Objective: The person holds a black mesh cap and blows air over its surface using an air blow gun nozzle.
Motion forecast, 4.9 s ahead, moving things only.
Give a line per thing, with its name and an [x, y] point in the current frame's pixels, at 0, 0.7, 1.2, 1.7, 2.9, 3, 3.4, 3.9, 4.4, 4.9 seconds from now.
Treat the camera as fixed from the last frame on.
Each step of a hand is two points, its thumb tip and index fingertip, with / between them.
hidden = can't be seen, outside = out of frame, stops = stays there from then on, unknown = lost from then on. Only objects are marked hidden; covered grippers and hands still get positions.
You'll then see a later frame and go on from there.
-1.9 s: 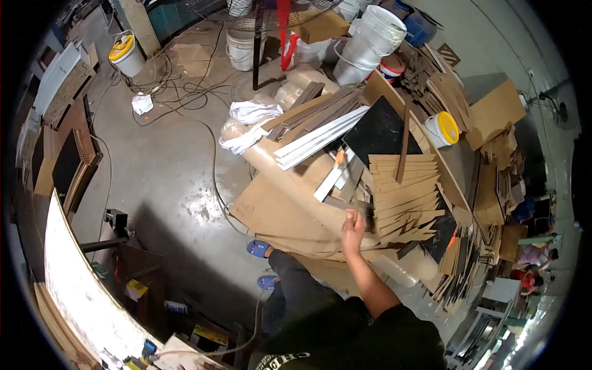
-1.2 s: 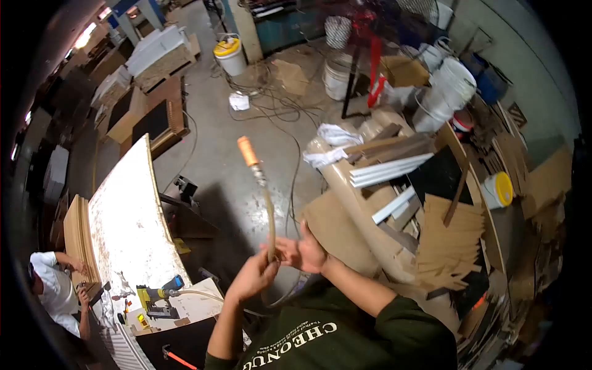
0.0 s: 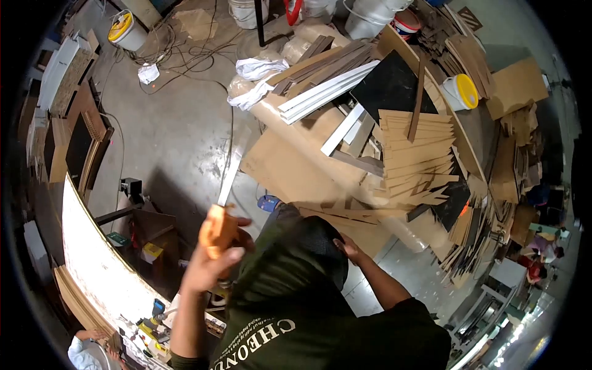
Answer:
orange air blow gun with hose: [217, 229] [201, 250] [215, 253] [225, 282] [230, 286] [222, 276] [225, 280] [210, 268] [217, 271] [217, 273]
black mesh cap: [316, 248] [281, 239] [271, 237] [272, 236] [260, 241] [258, 242] [265, 246] [262, 247] [259, 253] [263, 254]
left hand: [242, 255]/[231, 213] [217, 258]/[211, 249] [227, 264]/[208, 248] [226, 292]/[215, 274] [211, 293]/[202, 290] [205, 285]/[195, 284] [217, 290]/[201, 286] [203, 278]/[189, 275] [209, 284]/[194, 284] [208, 282]/[193, 285]
right hand: [332, 238]/[329, 235] [311, 223]/[311, 212] [301, 258]/[300, 214] [300, 253]/[302, 222] [291, 259]/[288, 215] [289, 261]/[286, 216] [291, 239]/[293, 218] [285, 226]/[285, 212] [285, 251]/[277, 233] [298, 257]/[279, 238]

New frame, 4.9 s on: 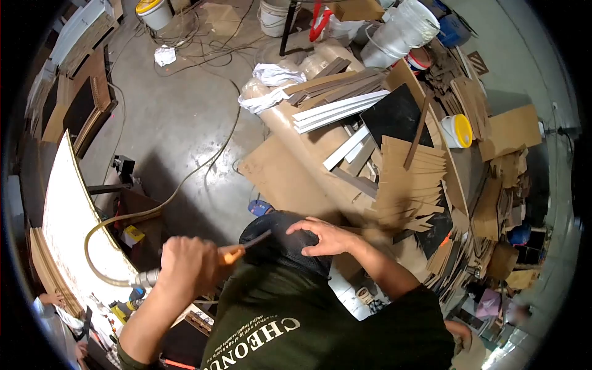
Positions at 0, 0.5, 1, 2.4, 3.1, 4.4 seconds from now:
orange air blow gun with hose: [232, 255] [237, 276] [236, 264] [254, 277] [289, 245] [218, 277]
black mesh cap: [283, 241] [287, 241] [291, 241] [303, 232] [302, 235] [290, 240]
left hand: [221, 265]/[204, 265] [233, 287]/[209, 284] [233, 276]/[211, 268] [249, 289]/[230, 277] [294, 254]/[290, 242] [225, 287]/[197, 281]
right hand: [307, 252]/[290, 232] [308, 254]/[292, 231] [294, 249]/[288, 225] [327, 250]/[319, 213] [320, 257]/[325, 223] [311, 247]/[315, 225]

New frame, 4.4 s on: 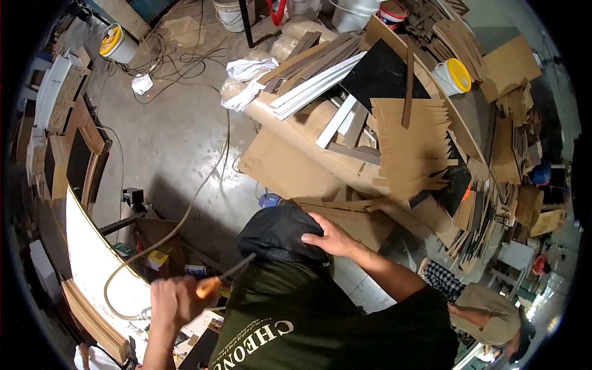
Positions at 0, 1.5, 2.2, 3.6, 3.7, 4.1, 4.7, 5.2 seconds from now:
orange air blow gun with hose: [209, 287] [238, 299] [253, 299] [237, 293] [219, 279] [229, 280] [234, 282] [229, 270]
left hand: [216, 295]/[191, 293] [227, 307]/[210, 303] [234, 309]/[227, 303] [245, 305]/[219, 300] [228, 288]/[203, 288] [236, 291]/[208, 289] [235, 294]/[208, 292] [234, 280]/[204, 281]
right hand: [303, 238]/[306, 213] [296, 259]/[297, 215] [299, 244]/[303, 216] [284, 242]/[289, 209] [283, 243]/[288, 210] [282, 240]/[286, 211] [286, 227]/[285, 210] [290, 224]/[286, 210]

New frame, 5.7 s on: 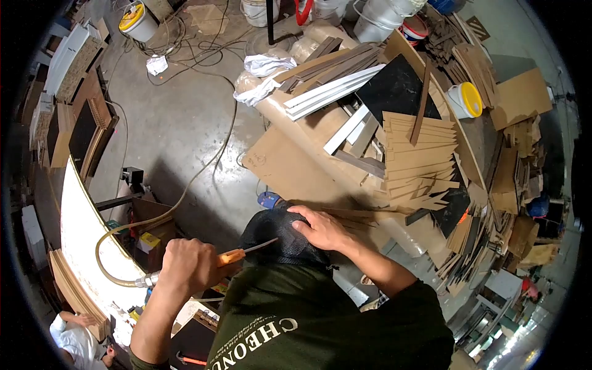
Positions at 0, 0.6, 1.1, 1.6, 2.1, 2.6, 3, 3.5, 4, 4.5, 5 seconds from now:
orange air blow gun with hose: [231, 257] [235, 246] [241, 259] [240, 248] [228, 255] [231, 258] [213, 255] [228, 284] [226, 284] [219, 273] [198, 261]
left hand: [236, 269]/[204, 266] [242, 257]/[208, 256] [241, 271]/[207, 267] [241, 259]/[207, 259] [234, 268]/[199, 267] [227, 267]/[202, 263] [223, 265]/[200, 260] [240, 293]/[221, 288] [240, 293]/[220, 287] [231, 282]/[211, 277] [206, 271]/[184, 276]

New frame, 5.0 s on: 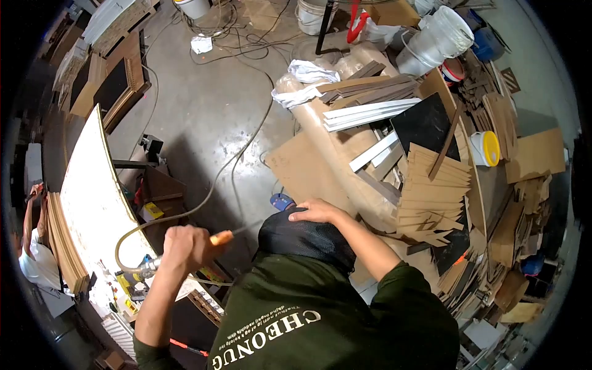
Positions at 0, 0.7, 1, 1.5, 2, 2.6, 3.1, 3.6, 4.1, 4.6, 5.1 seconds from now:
orange air blow gun with hose: [221, 239] [231, 250] [246, 266] [262, 270] [264, 244] [273, 276] [275, 268] [260, 269] [255, 270] [251, 270] [259, 258]
black mesh cap: [305, 240] [309, 239] [306, 241] [301, 236] [300, 237] [302, 238] [297, 233] stops
left hand: [227, 250]/[201, 250] [234, 263]/[208, 258] [249, 277]/[219, 271] [266, 283]/[236, 275] [265, 255]/[239, 249] [273, 287]/[244, 277] [268, 272]/[247, 269] [251, 274]/[239, 265] [257, 282]/[232, 269] [253, 281]/[227, 270] [256, 265]/[233, 257]
right hand: [292, 222]/[298, 211] [321, 236]/[312, 214] [309, 231]/[305, 215] [330, 252]/[331, 230] [322, 260]/[330, 229] [329, 239]/[331, 230] [331, 229]/[317, 233] [307, 239]/[304, 220] unknown

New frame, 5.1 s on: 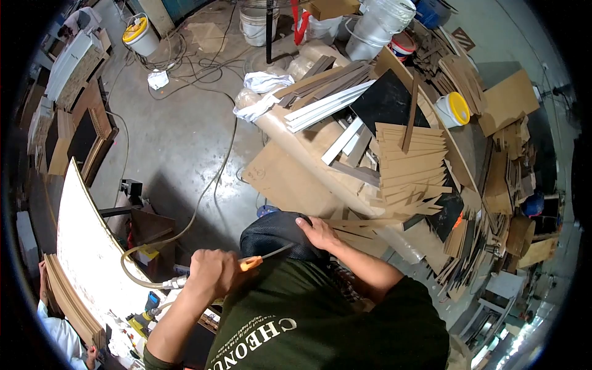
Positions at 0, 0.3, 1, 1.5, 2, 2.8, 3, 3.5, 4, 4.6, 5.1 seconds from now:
orange air blow gun with hose: [250, 264] [244, 266] [250, 260] [243, 260] [255, 260] [246, 266] [258, 274] [264, 269] [268, 276] [246, 251] [243, 258]
black mesh cap: [282, 238] [284, 237] [278, 238] [281, 241] [285, 241] [291, 237] [292, 237] [294, 235] [294, 233] [292, 234] [289, 235]
left hand: [249, 271]/[225, 269] [230, 276]/[218, 271] [253, 271]/[224, 269] [251, 273]/[215, 271] [259, 272]/[225, 269] [235, 275]/[221, 276] [254, 287]/[232, 282] [246, 285]/[237, 278] [243, 283]/[238, 283] [248, 261]/[223, 263] [243, 269]/[219, 270]
right hand: [300, 218]/[306, 219] [300, 220]/[306, 218] [297, 260]/[304, 219] [301, 264]/[304, 224] [316, 242]/[305, 221] [318, 225]/[306, 212] [318, 226]/[309, 212] [316, 223]/[308, 209] [318, 222]/[316, 218] [318, 222]/[310, 220] [296, 226]/[292, 214]

